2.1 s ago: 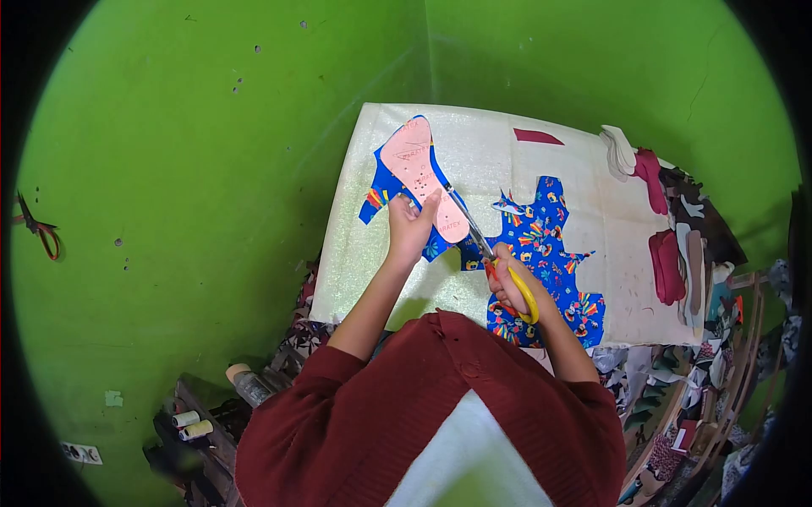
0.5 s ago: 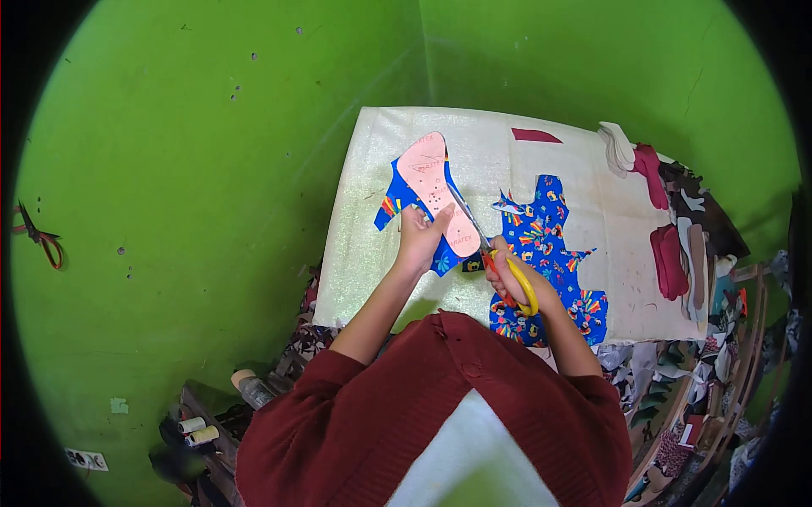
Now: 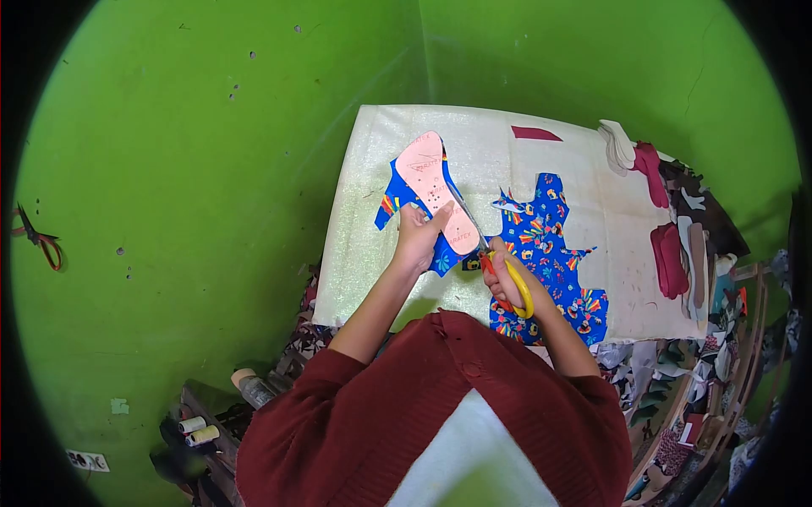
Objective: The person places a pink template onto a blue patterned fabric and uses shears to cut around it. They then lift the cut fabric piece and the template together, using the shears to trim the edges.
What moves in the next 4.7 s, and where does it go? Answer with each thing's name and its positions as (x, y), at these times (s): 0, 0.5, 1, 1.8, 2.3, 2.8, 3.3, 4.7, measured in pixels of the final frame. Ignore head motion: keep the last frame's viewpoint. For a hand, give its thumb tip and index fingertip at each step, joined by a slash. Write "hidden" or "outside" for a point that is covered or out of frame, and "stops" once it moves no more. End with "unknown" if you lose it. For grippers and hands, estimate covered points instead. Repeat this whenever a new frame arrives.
pink insole template with blue patterned fabric piece: (434, 193) (434, 195) (437, 198) (441, 204) (445, 207) (446, 208) (448, 211) (453, 214)
left hand: (450, 206)/(430, 201) (450, 207)/(451, 206) (453, 212)/(454, 209) (457, 214)/(457, 212) (458, 218)/(462, 215) (458, 216)/(464, 213) (460, 219)/(468, 216) (468, 223)/(479, 221)
right hand: (495, 251)/(486, 260) (489, 248)/(486, 258) (488, 245)/(487, 257) (485, 243)/(480, 257) (486, 238)/(482, 257) (482, 243)/(476, 256) (481, 240)/(479, 251) (488, 232)/(478, 248)

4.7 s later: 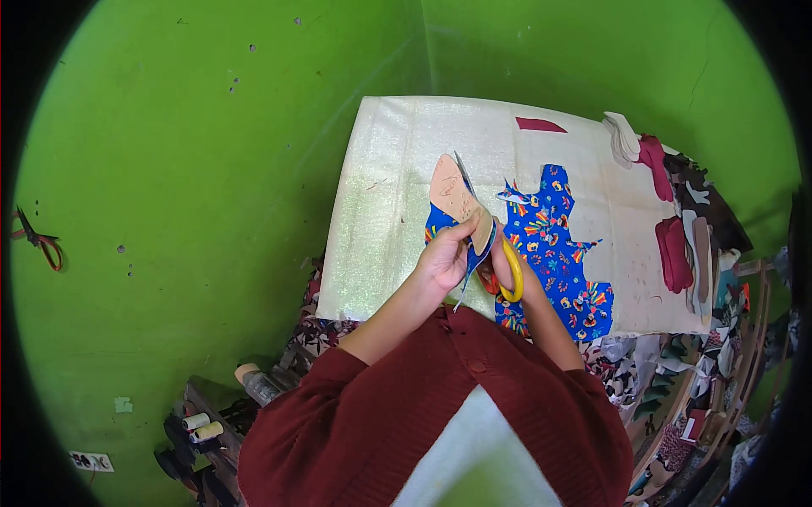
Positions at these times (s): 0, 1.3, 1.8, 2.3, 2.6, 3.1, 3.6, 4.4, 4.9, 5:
pink insole template with blue patterned fabric piece: (459, 205) (468, 228) (471, 244) (470, 248) (469, 257) (468, 259) (466, 258) (458, 241) stops
shears with yellow and orange handles: (490, 237) (517, 209) (537, 190) (527, 185) (521, 194) (512, 204) (510, 204) (491, 249) (485, 244) (486, 239)
left hand: (474, 215)/(485, 213) (481, 242)/(474, 231) (478, 264)/(460, 246) (379, 262)/(418, 240) (387, 185)/(445, 211) (463, 228)/(462, 232) (461, 230)/(460, 232) (447, 205)/(447, 189) (447, 210)/(448, 201) (446, 207)/(447, 197)
right hand: (495, 224)/(484, 240) (529, 210)/(508, 224) (498, 205)/(517, 185) (489, 207)/(511, 185) (484, 218)/(505, 188) (476, 222)/(498, 195) (473, 222)/(497, 194) (508, 271)/(478, 243) (510, 243)/(466, 244) (515, 234)/(466, 237)

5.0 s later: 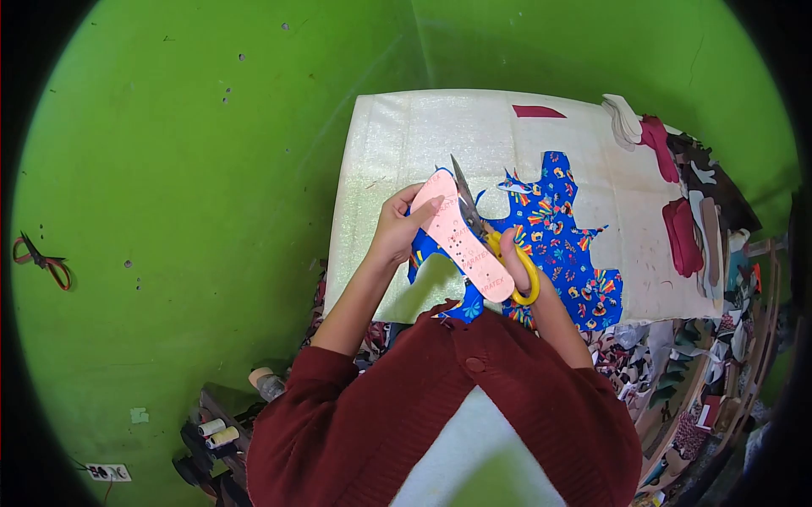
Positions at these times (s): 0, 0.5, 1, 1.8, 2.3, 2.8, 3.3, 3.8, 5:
pink insole template with blue patterned fabric piece: (458, 238) (456, 264) (468, 215) (470, 235) (475, 239) (479, 241) (477, 241) (481, 244) (479, 251)
shears with yellow and orange handles: (483, 232) (508, 204) (480, 202) (475, 216) (479, 217) (477, 216) (475, 216) hidden hidden
left hand: (441, 201)/(442, 192) (445, 204)/(452, 179) (444, 174)/(440, 160) (440, 196)/(433, 192) (445, 201)/(439, 199) (446, 204)/(443, 202) (443, 205)/(438, 206) (448, 210)/(444, 210) (450, 219)/(448, 217)
right hand: (512, 226)/(464, 231) (478, 223)/(501, 185) (456, 238)/(470, 201) (457, 279)/(463, 230) (463, 268)/(467, 230) unknown

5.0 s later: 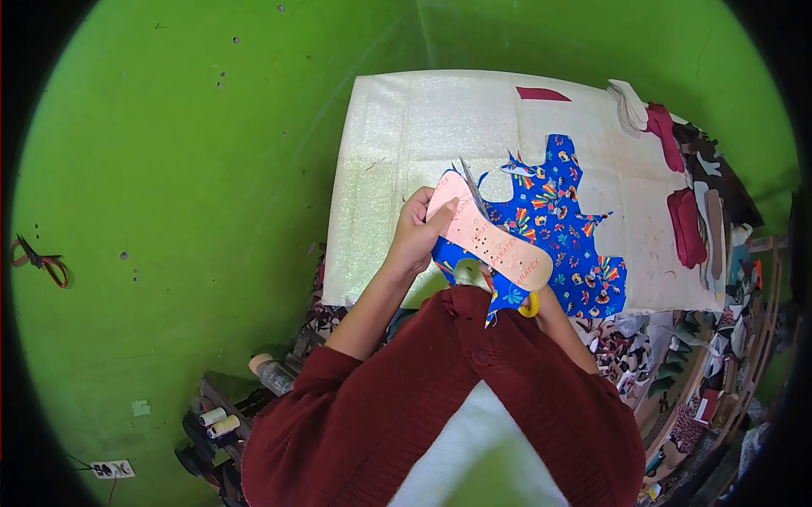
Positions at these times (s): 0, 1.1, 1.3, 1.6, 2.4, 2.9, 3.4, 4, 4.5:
pink insole template with blue patterned fabric piece: (483, 236) (482, 241) (478, 243) (478, 247) (478, 248) (465, 250) (457, 249) (426, 240) (428, 247)
shears with yellow and orange handles: hidden hidden (490, 226) (493, 230) (500, 233) (502, 235) (502, 235) (503, 242) (505, 245)
left hand: (453, 202)/(451, 200) (458, 203)/(457, 188) (457, 205)/(457, 189) (459, 208)/(460, 191) (467, 205)/(471, 188) (467, 207)/(475, 192) (465, 208)/(475, 191) (453, 209)/(468, 198) (455, 217)/(468, 208)

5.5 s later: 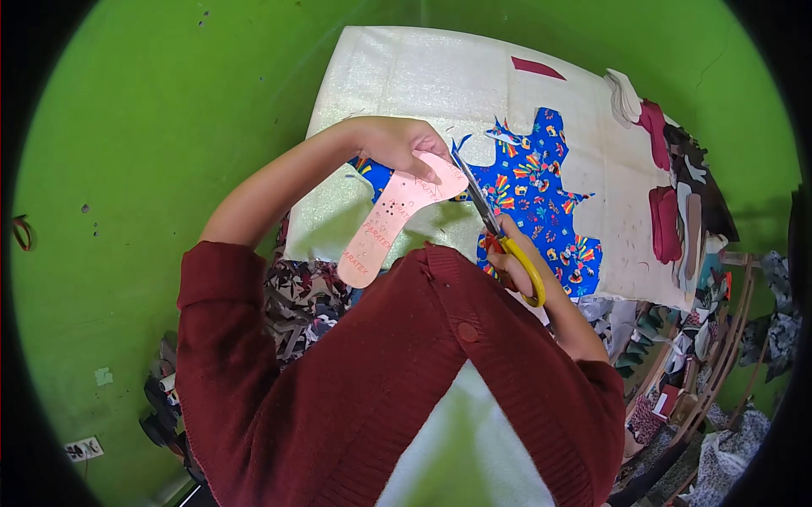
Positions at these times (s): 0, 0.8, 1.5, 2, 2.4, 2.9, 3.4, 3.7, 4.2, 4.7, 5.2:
shears with yellow and orange handles: (492, 227) (494, 235) (490, 233) (487, 238) (490, 245) (491, 241) (489, 232) (489, 232) (533, 193) (511, 174) (494, 169)
left hand: (431, 182)/(447, 178) (430, 193)/(462, 164) unknown
right hand: (491, 256)/(488, 232) (521, 266)/(492, 241) (518, 260)/(491, 242) (500, 264)/(492, 252) (513, 274)/(494, 261) (514, 267)/(488, 249) (513, 254)/(490, 243) (523, 261)/(488, 245) (507, 212)/(513, 184) (472, 195)/(488, 163) (461, 189)/(475, 163)

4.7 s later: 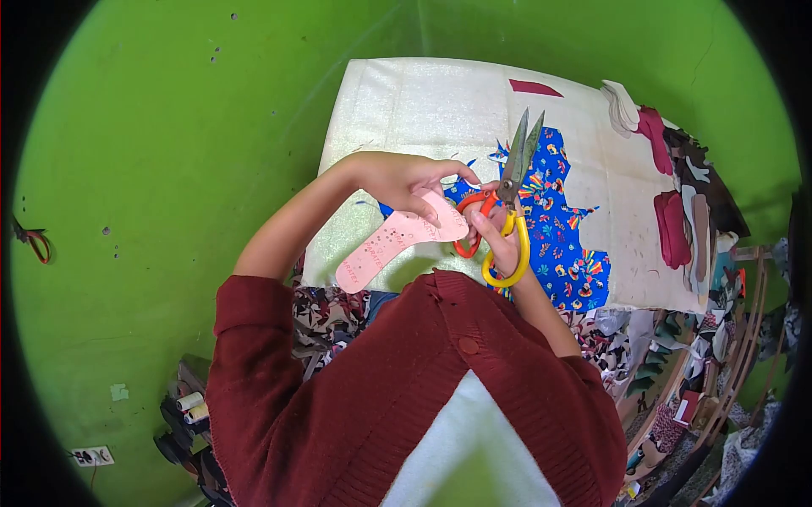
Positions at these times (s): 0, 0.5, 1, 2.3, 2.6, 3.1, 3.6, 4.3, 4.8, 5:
pink insole template with blue patterned fabric piece: (398, 232) (399, 235) (397, 236) (420, 235) (427, 230) (431, 202) (433, 187) (428, 175) (432, 135) (437, 123)
shears with yellow and orange handles: (507, 194) (492, 191) (482, 194) (503, 191) (508, 186) (516, 155) (516, 143) (522, 147) (531, 146) (530, 148)
left hand: (436, 224)/(477, 191) (436, 225)/(481, 186) (428, 225)/(471, 171) (429, 220)/(453, 186) (389, 212)/(414, 212) (368, 168)/(413, 185) (408, 215)/(420, 208) (357, 171)/(394, 186) (367, 160)/(400, 128) (390, 164)/(403, 121)
right hand: (472, 217)/(485, 186) (462, 212)/(474, 187) (456, 212)/(465, 195) (466, 213)/(490, 188) (473, 207)/(493, 181) (480, 174)/(504, 150) (484, 163)/(503, 138) (488, 159)/(508, 137) (491, 148)/(517, 135) (492, 146)/(520, 139)

